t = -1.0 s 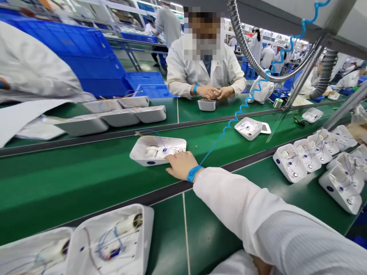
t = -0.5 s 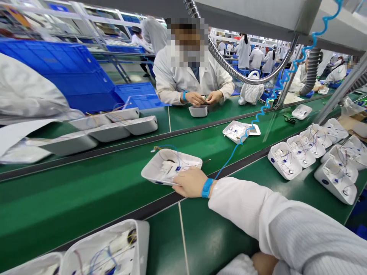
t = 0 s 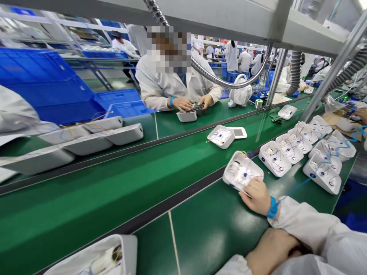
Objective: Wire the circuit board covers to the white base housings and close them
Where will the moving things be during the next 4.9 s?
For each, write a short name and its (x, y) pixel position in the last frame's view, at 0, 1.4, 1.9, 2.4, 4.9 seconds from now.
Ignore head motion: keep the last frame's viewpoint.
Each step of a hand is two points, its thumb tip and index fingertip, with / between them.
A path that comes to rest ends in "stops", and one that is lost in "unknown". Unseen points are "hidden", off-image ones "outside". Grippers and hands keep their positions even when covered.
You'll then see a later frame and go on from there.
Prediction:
white base housing with wires: (242, 173) (253, 168) (254, 168) (254, 167) (258, 168)
white base housing with wires: (221, 137) (221, 137) (221, 137) (221, 137) (220, 191)
white display cover with circuit board: (238, 133) (238, 133) (238, 133) (238, 133) (303, 193)
right hand: (241, 191)/(244, 196) (248, 184)/(249, 185) (247, 180)/(249, 187) (249, 180)/(251, 186) (288, 187)/(281, 194)

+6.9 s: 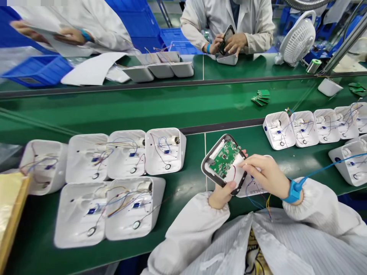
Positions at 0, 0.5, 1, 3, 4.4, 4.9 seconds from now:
white display cover with circuit board: hidden (229, 166) (230, 166) (230, 168) hidden (232, 173)
right hand: (244, 167)/(237, 171) (234, 179)/(236, 181) (232, 179)/(235, 181) (268, 201)/(254, 200) (248, 164)/(251, 168) (244, 170)/(245, 173)

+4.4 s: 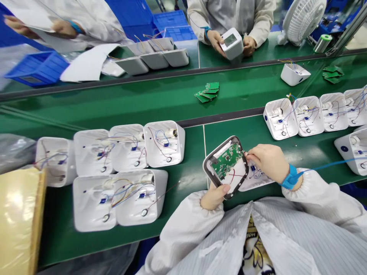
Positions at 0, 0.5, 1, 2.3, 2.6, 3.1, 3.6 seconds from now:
white display cover with circuit board: hidden (230, 165) hidden (247, 157) (243, 154) (241, 157) (243, 161)
right hand: (247, 155)/(251, 159) (242, 161)/(244, 165) (242, 162)/(244, 165) (249, 173)/(246, 178) (254, 152)/(245, 145) (248, 150)/(247, 152) (246, 151)/(247, 154)

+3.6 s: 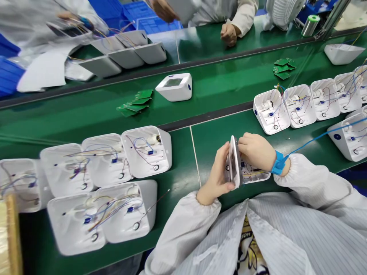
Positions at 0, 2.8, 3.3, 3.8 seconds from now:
white display cover with circuit board: (233, 163) hidden hidden (227, 153)

